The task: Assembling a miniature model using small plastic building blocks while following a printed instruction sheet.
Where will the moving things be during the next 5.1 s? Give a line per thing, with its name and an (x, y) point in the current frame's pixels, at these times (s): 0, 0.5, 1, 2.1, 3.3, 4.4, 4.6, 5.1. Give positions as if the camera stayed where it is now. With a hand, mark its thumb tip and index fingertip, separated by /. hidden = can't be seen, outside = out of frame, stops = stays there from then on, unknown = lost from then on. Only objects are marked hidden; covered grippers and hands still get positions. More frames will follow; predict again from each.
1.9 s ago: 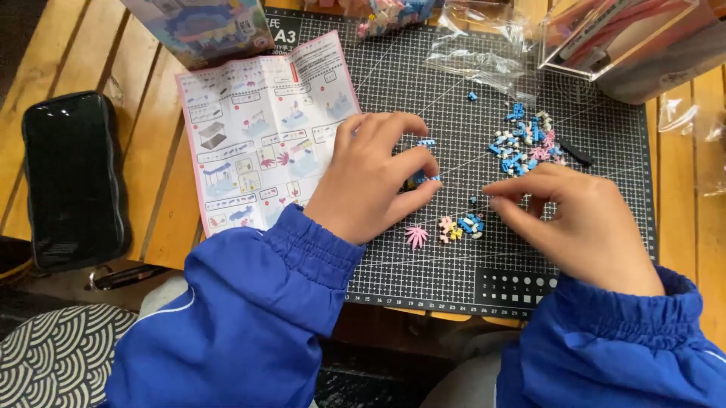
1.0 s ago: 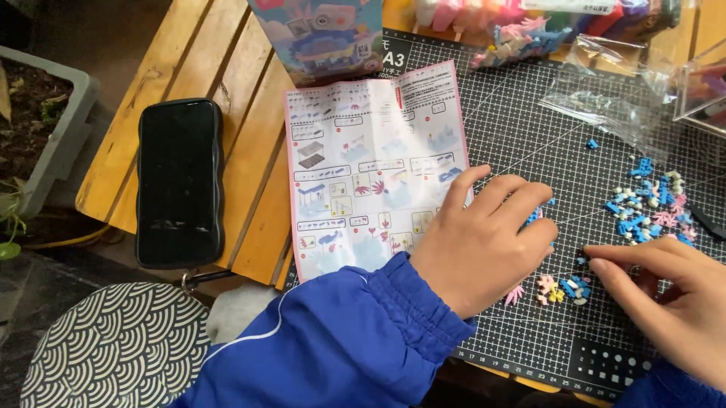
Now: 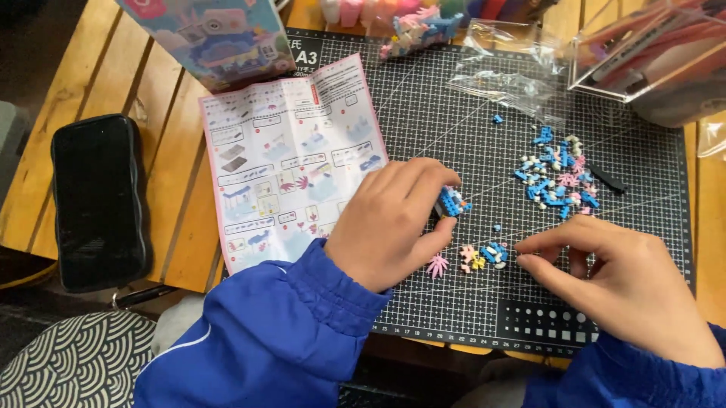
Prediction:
left hand: (451, 215)/(455, 183) (451, 214)/(457, 177) (436, 201)/(456, 177) (432, 191)/(449, 181) (430, 200)/(447, 180) (441, 212)/(452, 189) stops
right hand: (526, 266)/(518, 255) (514, 262)/(516, 259) (527, 255)/(524, 248) (535, 252)/(538, 242) (530, 271)/(523, 259) (516, 255)/(508, 249) stops

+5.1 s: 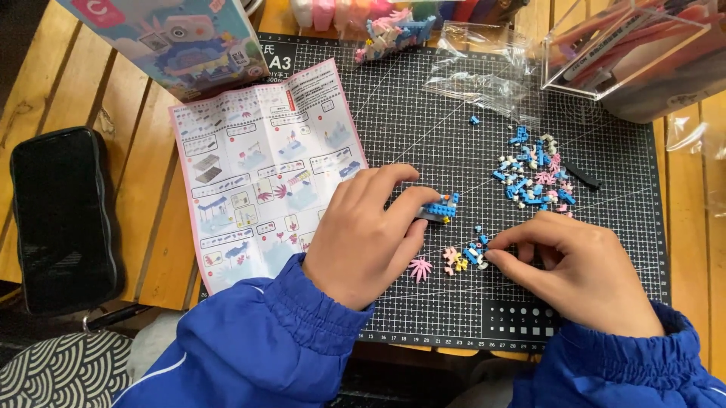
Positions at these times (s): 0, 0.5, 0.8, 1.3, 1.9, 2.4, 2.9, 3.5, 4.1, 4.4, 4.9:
partly built blue block model on a gray base: (439, 209) (439, 208) (441, 210) (443, 207) (440, 211) (439, 210) (437, 210) (434, 209) (446, 214) (440, 191) (430, 179)
tiny blue brick: hidden (497, 249) (495, 230) (460, 203) (457, 200) (457, 199) (454, 198) (449, 204) (445, 211) stops
left hand: (421, 217)/(430, 196) (419, 218)/(431, 198) (426, 217)/(437, 199) (435, 218)/(446, 190) (445, 221)/(445, 191) (442, 220)/(445, 190) (442, 220)/(445, 190) (410, 226)/(435, 177) (435, 185)/(433, 174) (419, 165)/(424, 161) (420, 201)/(431, 154)
right hand: (494, 259)/(490, 255) (505, 260)/(502, 248) (501, 237)/(499, 235) (467, 209)/(464, 202) (464, 205)/(461, 197) (463, 203)/(465, 200) (460, 201)/(463, 197) (471, 204)/(469, 199) (467, 210)/(458, 197) (486, 199)/(479, 191) (448, 218)/(448, 211)

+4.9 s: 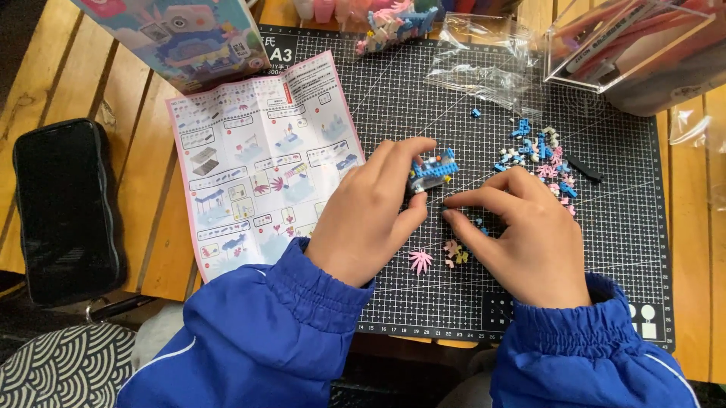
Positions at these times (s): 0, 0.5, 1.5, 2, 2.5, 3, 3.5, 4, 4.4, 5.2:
partly built blue block model on a gray base: (431, 172) (432, 185) (442, 193) stops
tiny blue brick: (444, 207) (464, 187) (456, 185) (453, 182) stops
left hand: (421, 194)/(432, 146) (414, 206)/(436, 161) (439, 204)/(446, 175) (439, 207)/(444, 176) (442, 205)/(443, 179) (443, 203)/(443, 178) (442, 202)/(443, 179) (442, 202)/(444, 179) (441, 201)/(443, 178) (444, 201)/(426, 202)
right hand: (450, 212)/(450, 205) (470, 187)/(468, 183) (464, 188)/(463, 180) (460, 184)/(463, 177) (463, 182)/(464, 181) (457, 181)/(464, 191) (456, 179)/(463, 195) (457, 181)/(466, 191) (463, 177)/(468, 190) (465, 178)/(467, 188)

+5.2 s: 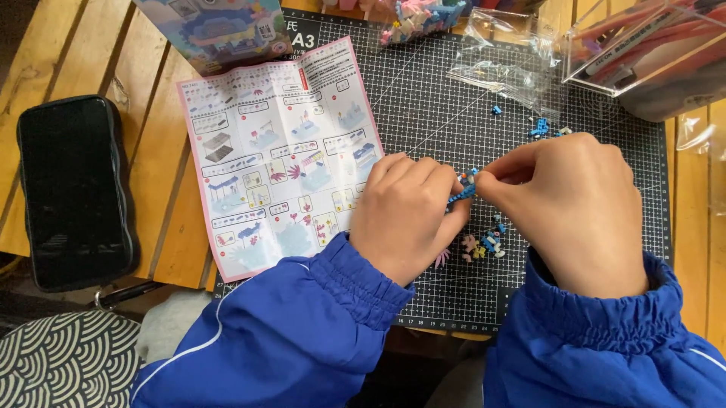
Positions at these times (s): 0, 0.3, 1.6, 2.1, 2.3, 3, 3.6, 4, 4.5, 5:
left hand: (465, 197)/(448, 196) (463, 198)/(448, 201) (458, 192)/(454, 178) (466, 190)/(454, 152) (463, 189)/(463, 158) (459, 176)/(457, 170) stops
right hand: (489, 174)/(490, 184) (483, 175)/(489, 185) (488, 167)/(490, 182) (475, 173)/(479, 176) (476, 170)/(482, 174) (479, 175)/(479, 174) stops

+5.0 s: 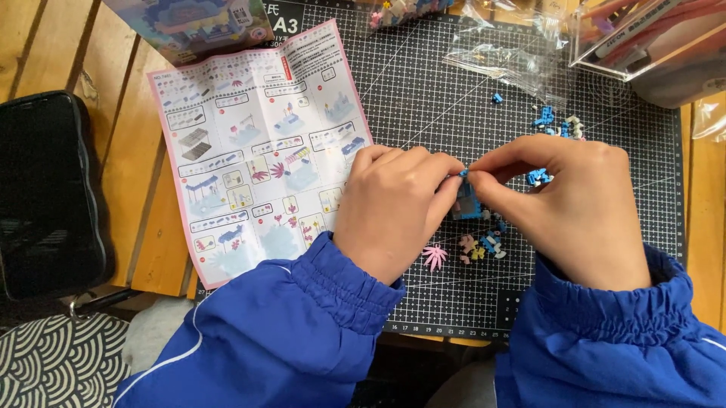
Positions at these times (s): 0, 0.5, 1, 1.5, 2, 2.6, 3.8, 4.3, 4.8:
partly built blue block model on a gray base: (466, 197) (467, 198) (467, 199) (468, 200) (467, 199) (466, 199) (481, 159) stops
left hand: (458, 177)/(455, 173) (458, 179)/(458, 175) (459, 180)/(458, 174) (459, 181)/(456, 175) (456, 180)/(455, 171) (455, 180)/(455, 172) (473, 164)/(490, 145) (480, 176)/(505, 156) (476, 172)/(500, 161)
right hand: (477, 175)/(474, 175) (478, 176)/(474, 174) (483, 179)/(477, 179) (474, 180)/(476, 183) (474, 176)/(470, 174) (475, 176)/(472, 171) (495, 172)/(509, 152) (499, 183)/(510, 162) (498, 182)/(506, 165)

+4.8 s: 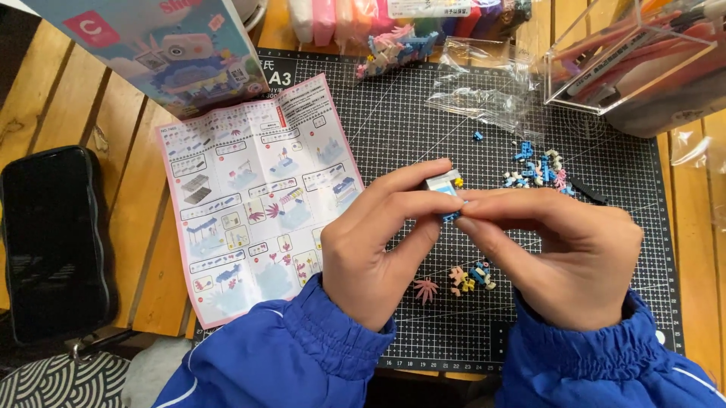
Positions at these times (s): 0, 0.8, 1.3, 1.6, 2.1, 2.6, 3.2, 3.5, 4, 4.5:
partly built blue block model on a gray base: (446, 196) (431, 208) (430, 211) (429, 212) (434, 213) (436, 213) (436, 213) (435, 215) (428, 217) (426, 217)
left hand: (438, 212)/(457, 203) (424, 196)/(435, 188) (428, 196)/(432, 188) (419, 199)/(426, 188) (424, 204)/(424, 190) (438, 205)/(427, 195) (434, 204)/(427, 193) (423, 205)/(419, 191) (424, 199)/(424, 192) (426, 200)/(427, 193)
right hand: (462, 219)/(468, 203) (444, 198)/(445, 189) (439, 201)/(440, 188) (434, 197)/(431, 188) (437, 192)/(437, 188) (470, 178)/(473, 177) (452, 184)/(450, 180) (435, 191)/(436, 186) (438, 193)/(437, 190) (439, 197)/(437, 192)

